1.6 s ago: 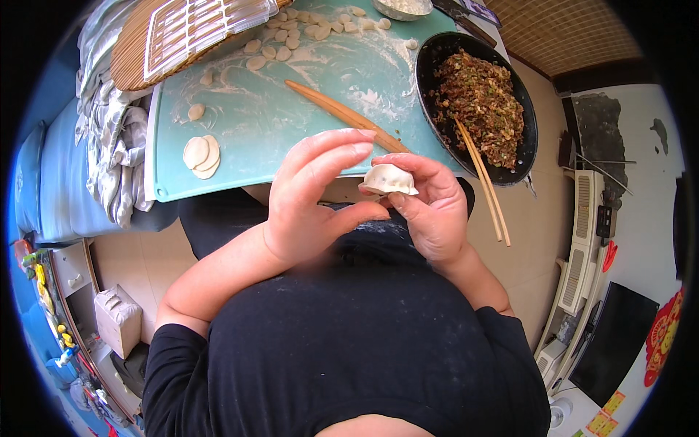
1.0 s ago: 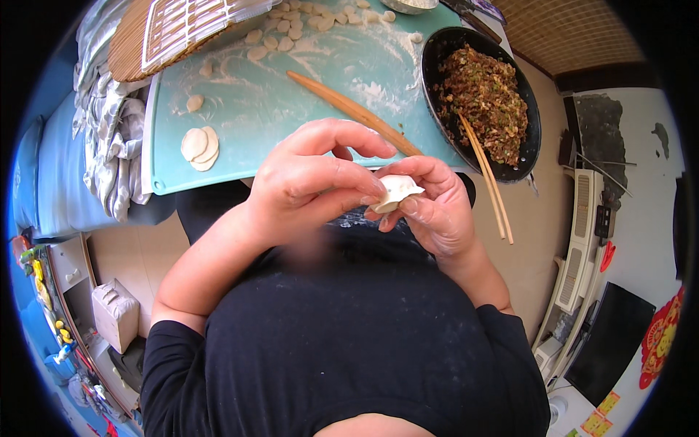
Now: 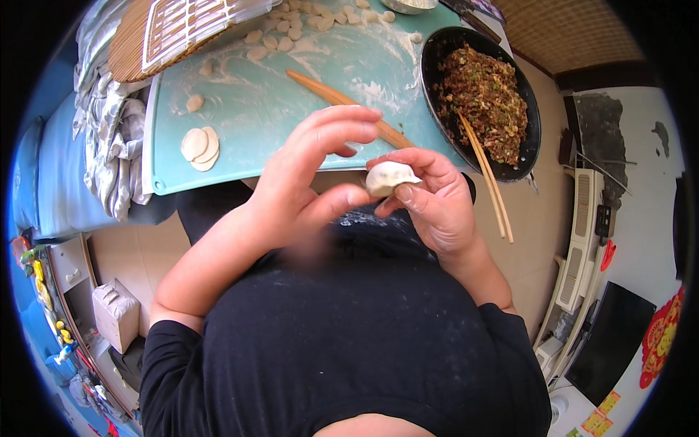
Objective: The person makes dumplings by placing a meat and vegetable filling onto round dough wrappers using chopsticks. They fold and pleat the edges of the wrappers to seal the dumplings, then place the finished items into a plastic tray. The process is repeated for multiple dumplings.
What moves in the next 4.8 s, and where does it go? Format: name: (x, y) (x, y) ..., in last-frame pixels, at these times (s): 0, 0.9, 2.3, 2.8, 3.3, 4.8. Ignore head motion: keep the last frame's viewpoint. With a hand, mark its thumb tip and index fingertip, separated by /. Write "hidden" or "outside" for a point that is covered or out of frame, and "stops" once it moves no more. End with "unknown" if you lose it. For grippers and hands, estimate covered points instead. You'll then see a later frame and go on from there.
pleated white dumpling: (390, 178) (174, 38) (172, 44) (172, 44) (172, 44) hidden
round dough wrapper for a dumpling: (194, 143) (194, 143) (266, 128) (338, 172) (338, 150) (379, 152)
pair of wooden chopsticks: (488, 178) (488, 178) (488, 178) (488, 178) (488, 178) (523, 163)
left hand: (372, 203)/(374, 134) (178, 38)/(177, 27) (249, 115)/(257, 111) (332, 157)/(339, 150) (331, 142)/(341, 132) (383, 138)/(391, 135)
right hand: (400, 189)/(387, 155) (408, 158)/(390, 150) (387, 157)/(374, 140) (349, 162)/(352, 152) (511, 192)/(524, 163) (509, 140)/(505, 142)

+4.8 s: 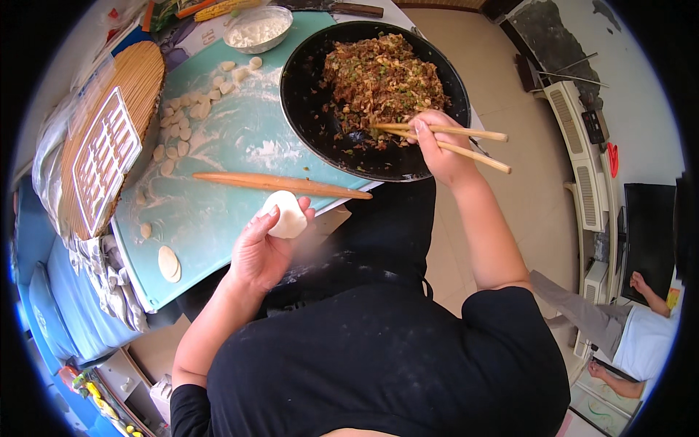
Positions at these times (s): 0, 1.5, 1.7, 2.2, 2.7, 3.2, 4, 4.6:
round dough wrapper for a dumpling: (284, 214) (309, 204) (312, 197) (314, 200) (322, 201) (320, 204) (323, 192) (310, 177)
pair of wooden chopsticks: (443, 139) (468, 158) (452, 161) (440, 126) (467, 140) (461, 133) (456, 162) (381, 252)
left hand: (272, 208)/(286, 193) (299, 194)/(316, 186) (302, 186)/(318, 178) (305, 190)/(321, 182) (313, 188)/(333, 184) (310, 189)/(330, 186) (312, 179)/(332, 174) (285, 166)/(317, 156)
right hand: (416, 123)/(416, 126) (453, 141)/(443, 143) (434, 144)/(422, 146) (423, 112)/(413, 118) (462, 125)/(449, 133) (454, 118)/(443, 122) (457, 144)/(437, 148) (366, 253)/(366, 235)

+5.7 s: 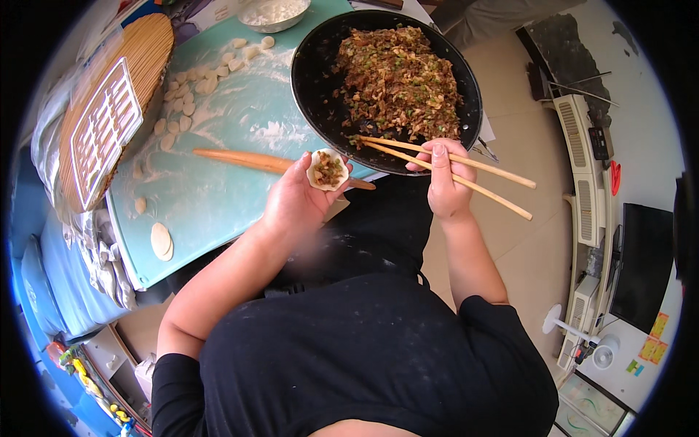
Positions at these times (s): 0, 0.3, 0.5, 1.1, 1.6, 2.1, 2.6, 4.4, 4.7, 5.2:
round dough wrapper for a dumpling: (327, 170) (321, 164) (319, 159) (318, 166) (310, 157) (310, 156) (281, 177) (258, 211) stops
pair of wooden chopsticks: (448, 167) (442, 172) (428, 197) (445, 168) (419, 152) (403, 210) (361, 225) (330, 192) (322, 194) (336, 174)
left hand: (305, 153)/(334, 151) (298, 150)/(327, 145) (292, 145)/(321, 139) (295, 150)/(325, 146) (287, 143)/(313, 136) (286, 141)/(314, 134) (252, 162)/(284, 149) (214, 190)/(267, 175) stops
right hand: (435, 148)/(424, 146) (446, 155)/(431, 151) (442, 183)/(422, 173) (431, 145)/(419, 143) (388, 129)/(387, 128) (398, 191)/(392, 185) (416, 198)/(400, 187) (427, 117)/(397, 138) (408, 123)/(382, 141) (422, 110)/(393, 131)

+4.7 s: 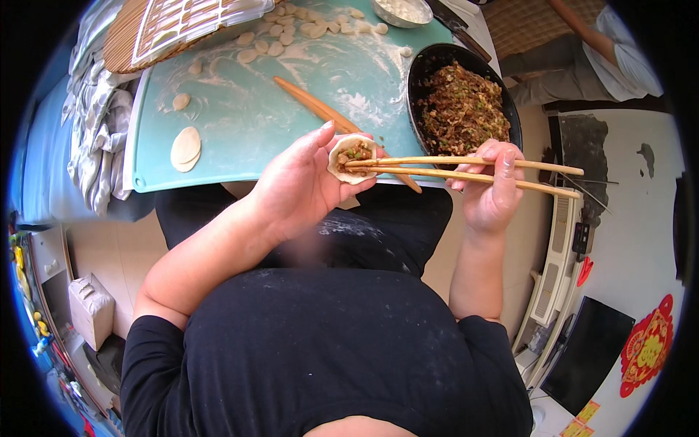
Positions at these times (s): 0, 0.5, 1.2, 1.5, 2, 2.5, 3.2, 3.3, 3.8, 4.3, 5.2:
round dough wrapper for a dumpling: (353, 158) (354, 161) (357, 173) (352, 171) (333, 161) (337, 153) (339, 173) (340, 175) (338, 186) (334, 196) (338, 176)
pair of wooden chopsticks: (467, 169) (457, 163) (465, 158) (458, 156) (514, 169) (465, 194) stops
left hand: (327, 120)/(372, 136) (324, 118)/(374, 136) (335, 127)/(383, 152) (329, 127)/(376, 150) (329, 141)/(348, 143) (321, 126)/(354, 133) (332, 151)/(357, 150) (336, 156)/(359, 156) (360, 215)/(366, 163) (354, 209)/(364, 147) (337, 203)/(344, 155)
right hand: (511, 155)/(489, 158) (509, 150)/(487, 154) (506, 131)/(487, 141) (502, 134)/(483, 141) (519, 156)/(510, 154) (480, 182)/(470, 168) (354, 201)/(350, 193) (350, 203)/(349, 195) (359, 189)/(366, 183) (360, 196)/(363, 181) (360, 190)/(363, 161)

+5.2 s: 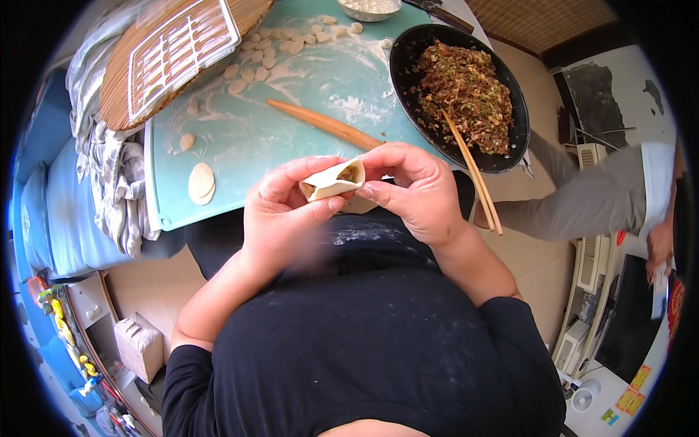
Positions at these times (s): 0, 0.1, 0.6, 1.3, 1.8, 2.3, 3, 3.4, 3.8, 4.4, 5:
round dough wrapper for a dumpling: (333, 180) (332, 179) (324, 174) (329, 177) (329, 187) (333, 189) (342, 179) (347, 168) (349, 173) (343, 180) (344, 171)
left hand: (338, 206)/(334, 160) (339, 205)/(333, 161) (325, 190)/(323, 153) (338, 193)/(331, 157) (342, 199)/(338, 165) (349, 201)/(343, 166) (322, 174)/(324, 158) (336, 190)/(327, 172) (322, 184)/(325, 177) (318, 176)/(324, 159) (325, 184)/(322, 166)

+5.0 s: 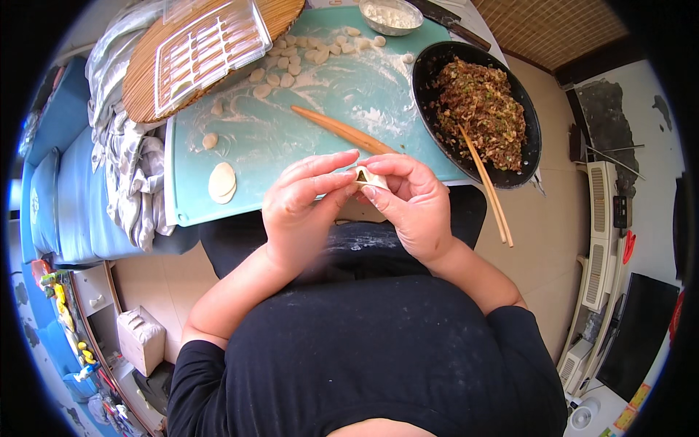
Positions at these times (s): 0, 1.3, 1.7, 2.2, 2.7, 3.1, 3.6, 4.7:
round dough wrapper for a dumpling: (369, 179) (368, 187) (369, 183) (369, 181) (366, 187) (354, 184) (195, 72) (180, 81)
left hand: (350, 190)/(349, 173) (352, 197)/(359, 180) (350, 197)/(345, 180) (350, 194)/(338, 181) (357, 201)/(351, 179) (354, 196)/(351, 160) (195, 76)/(191, 63) (182, 93)/(179, 88)
right hand: (370, 191)/(372, 166) (373, 201)/(366, 174) (379, 201)/(374, 170) (383, 196)/(379, 169) (373, 200)/(370, 169) (369, 201)/(364, 168) (392, 183)/(387, 163) (390, 192)/(381, 190)

